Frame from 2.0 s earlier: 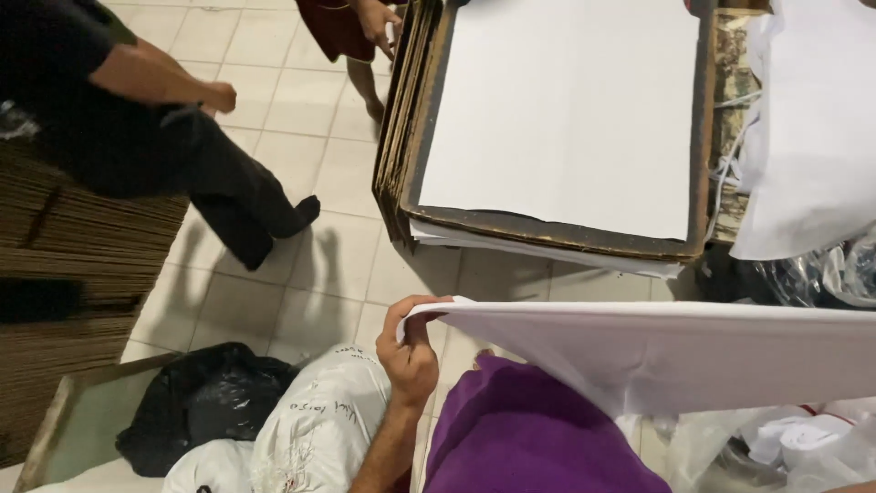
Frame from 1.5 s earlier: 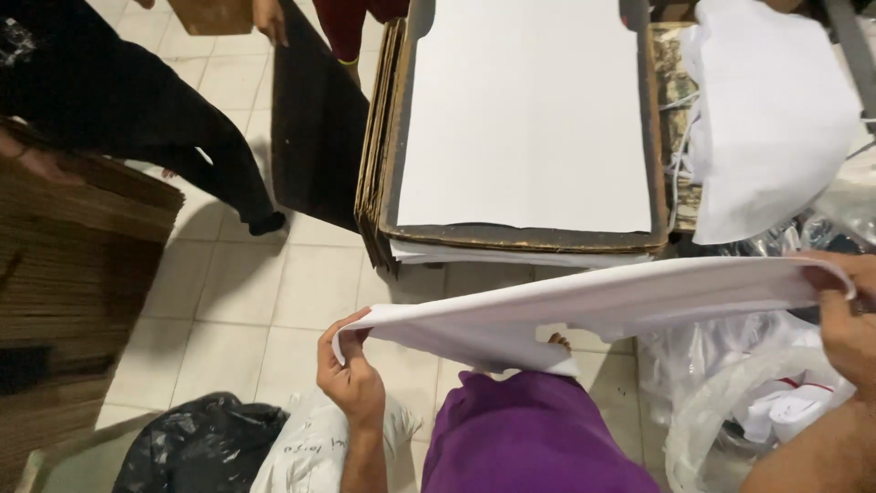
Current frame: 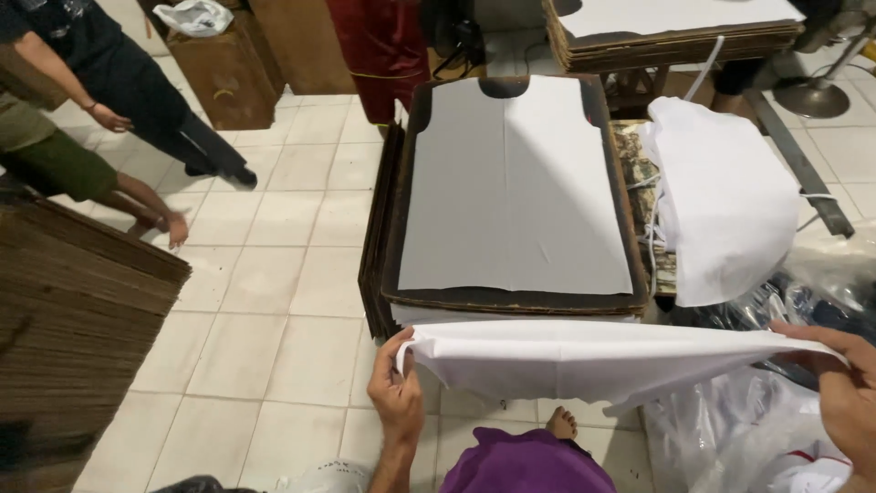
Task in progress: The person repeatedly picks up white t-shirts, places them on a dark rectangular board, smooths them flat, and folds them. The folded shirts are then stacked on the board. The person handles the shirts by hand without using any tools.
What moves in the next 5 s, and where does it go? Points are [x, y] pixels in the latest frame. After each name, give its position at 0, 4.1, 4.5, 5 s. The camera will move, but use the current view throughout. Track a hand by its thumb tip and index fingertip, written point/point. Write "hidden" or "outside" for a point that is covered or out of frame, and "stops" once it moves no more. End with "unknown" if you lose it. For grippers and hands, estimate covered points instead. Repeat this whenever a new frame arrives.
white t-shirt panel: [602, 359] [318, 97] [525, 157] [483, 58]
left hand: [408, 351]/[411, 333] [353, 69]/[358, 51] [410, 159]/[419, 160] outside

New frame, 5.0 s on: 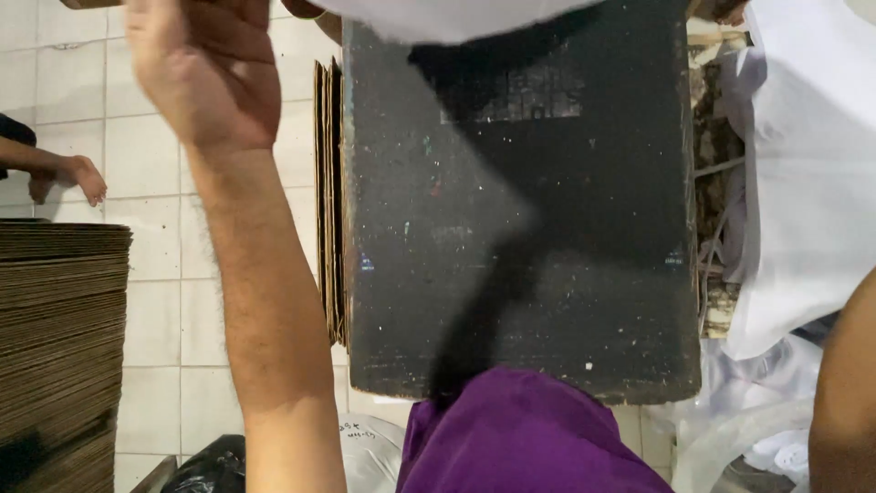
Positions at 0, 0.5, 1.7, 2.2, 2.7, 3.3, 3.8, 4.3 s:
white t-shirt panel: [458, 16] [531, 19] [523, 172] [522, 195] [522, 204] [518, 210] stops
left hand: outside [343, 41]/[349, 45] [374, 346]/[377, 331] [377, 375]/[379, 359] [376, 383]/[376, 366] [442, 341]/[415, 312] [564, 351]/[553, 301] [564, 350]/[559, 301]

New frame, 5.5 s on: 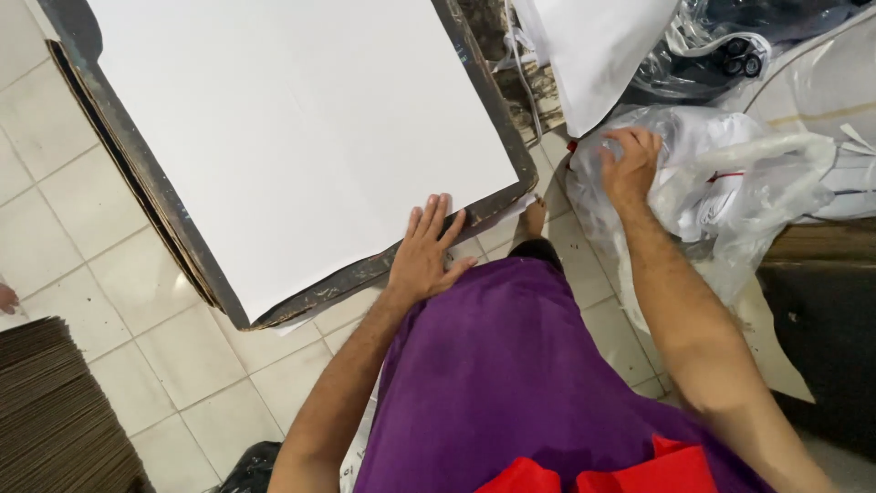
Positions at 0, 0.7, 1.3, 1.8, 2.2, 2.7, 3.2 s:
white t-shirt panel: [602, 34] outside outside outside outside outside outside
left hand: [477, 255]/[461, 204] [522, 137]/[485, 106] [522, 135]/[484, 106] [523, 135]/[485, 106] [550, 111]/[520, 96] [712, 40]/[699, 36] [639, 72]/[637, 31]
right hand: [599, 151]/[605, 140] [600, 119]/[608, 116] [607, 110]/[615, 112] [606, 114]/[613, 113] [642, 81]/[644, 80] [684, 53]/[684, 58] outside

